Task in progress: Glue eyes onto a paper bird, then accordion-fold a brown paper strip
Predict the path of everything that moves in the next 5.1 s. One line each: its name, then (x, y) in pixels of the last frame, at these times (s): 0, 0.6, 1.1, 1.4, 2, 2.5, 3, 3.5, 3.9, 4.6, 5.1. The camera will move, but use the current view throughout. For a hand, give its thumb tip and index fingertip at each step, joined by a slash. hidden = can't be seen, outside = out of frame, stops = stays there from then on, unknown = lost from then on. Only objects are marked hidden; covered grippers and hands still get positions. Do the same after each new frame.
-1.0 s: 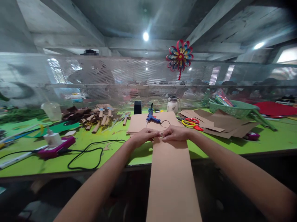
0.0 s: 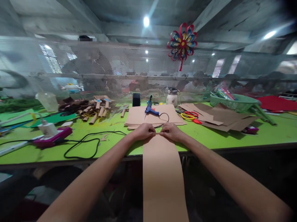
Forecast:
brown paper strip: (163, 171) (162, 169) (162, 171) (161, 173) (162, 176) (160, 168) (160, 167) (161, 168) (162, 169) (160, 167) (159, 167)
left hand: (155, 134)/(156, 134) (153, 133)/(155, 136) (149, 134)/(151, 137) (148, 135)/(148, 138) (149, 137)/(147, 141) (159, 129)/(152, 135) (160, 132)/(153, 136) (159, 132)/(153, 137) (159, 134)/(155, 137) (159, 133)/(154, 136) (160, 133)/(153, 137)
right hand: (160, 134)/(160, 135) (161, 133)/(160, 135) (165, 133)/(165, 136) (167, 134)/(168, 136) (166, 136)/(168, 137) (168, 133)/(168, 135) (165, 130)/(165, 131) (160, 132)/(165, 136) (164, 132)/(167, 135) (165, 127)/(169, 133) (165, 126)/(166, 131)

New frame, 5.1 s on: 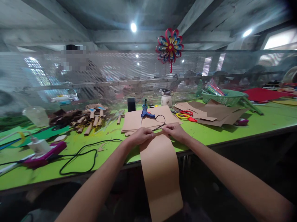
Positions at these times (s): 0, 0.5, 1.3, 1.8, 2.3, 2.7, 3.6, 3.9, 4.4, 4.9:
brown paper strip: (160, 170) (165, 169) (166, 166) (167, 167) (167, 168) (166, 165) (169, 166) (171, 169) (177, 161) (167, 185)
right hand: (162, 128)/(164, 134) (163, 127)/(164, 134) (163, 128)/(168, 136) (162, 128)/(162, 134) (160, 131)/(166, 135) (161, 130)/(164, 134) (163, 130)/(164, 133) (164, 129)/(166, 133) (168, 123)/(163, 124) (151, 137)/(153, 139)

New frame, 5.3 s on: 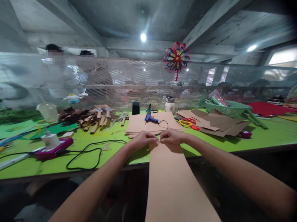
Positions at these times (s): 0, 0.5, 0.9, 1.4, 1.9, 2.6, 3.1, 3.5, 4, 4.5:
brown paper strip: (173, 176) (171, 178) (170, 178) (171, 181) (172, 183) (173, 185) (169, 178) (168, 177) stops
left hand: (157, 140)/(158, 142) (154, 143)/(156, 141) (156, 144)/(156, 145) (157, 144)/(157, 146) (150, 145)/(152, 148) (154, 148)/(151, 152) (161, 143)/(159, 146) (163, 143)/(159, 145) (161, 142)/(156, 146) (159, 141)/(158, 145)
right hand: (161, 143)/(163, 145) (166, 142)/(167, 143) (165, 143)/(164, 143) (163, 144)/(165, 145) (169, 143)/(170, 145) (171, 145)/(172, 146) (171, 143)/(171, 145) (165, 140)/(169, 144) (167, 139)/(173, 145) (162, 141)/(166, 144)

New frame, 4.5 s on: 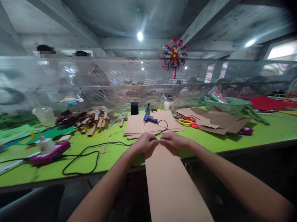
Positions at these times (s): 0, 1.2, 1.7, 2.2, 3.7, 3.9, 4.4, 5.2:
brown paper strip: (169, 177) (166, 177) (178, 171) (164, 173) (162, 182) (162, 183) (161, 184) (170, 181)
left hand: (158, 141)/(157, 146) (152, 140)/(147, 146) (155, 137)/(156, 141) unknown
right hand: (161, 141)/(165, 145) (170, 136)/(177, 142) (164, 138)/(158, 133) (164, 139)/(165, 140) (163, 143)/(162, 146) (165, 143)/(165, 146) (170, 144)/(172, 146) (170, 141)/(169, 142)

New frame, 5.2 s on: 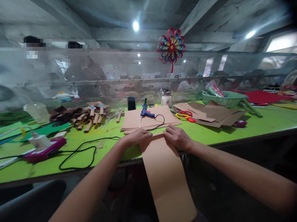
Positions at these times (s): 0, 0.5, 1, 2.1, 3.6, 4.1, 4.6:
brown paper strip: (165, 172) (165, 169) (162, 169) (163, 171) (162, 177) (169, 172) (163, 166)
left hand: (155, 135)/(145, 139) (159, 134)/(150, 140) (154, 136)/(148, 141) (152, 138)/(151, 143) (166, 145)/(168, 148) (156, 138)/(156, 139) (151, 141)/(150, 142)
right hand: (166, 135)/(166, 136) (169, 133)/(167, 134) (167, 134)/(163, 128) (157, 136)/(162, 140) (167, 141)/(165, 141) (159, 138)/(158, 139) (158, 140)/(158, 140)

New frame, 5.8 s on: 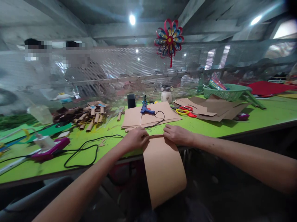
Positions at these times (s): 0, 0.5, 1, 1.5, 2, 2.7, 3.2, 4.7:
brown paper strip: (165, 166) (163, 161) (164, 164) (160, 157) (161, 163) (159, 158) (160, 159) (168, 148)
left hand: (149, 136)/(148, 140) (159, 133)/(150, 138) (157, 135)/(151, 140) (158, 137)/(153, 143) (156, 139)/(148, 146) (152, 138)/(146, 145) (149, 137)/(143, 143) (148, 131)/(147, 137)
right hand: (166, 137)/(168, 137) (166, 133)/(168, 135) (163, 132)/(162, 129) (161, 136)/(162, 138) (160, 138)/(159, 139) (164, 135)/(167, 137) (164, 133)/(169, 133) (170, 125)/(166, 125)

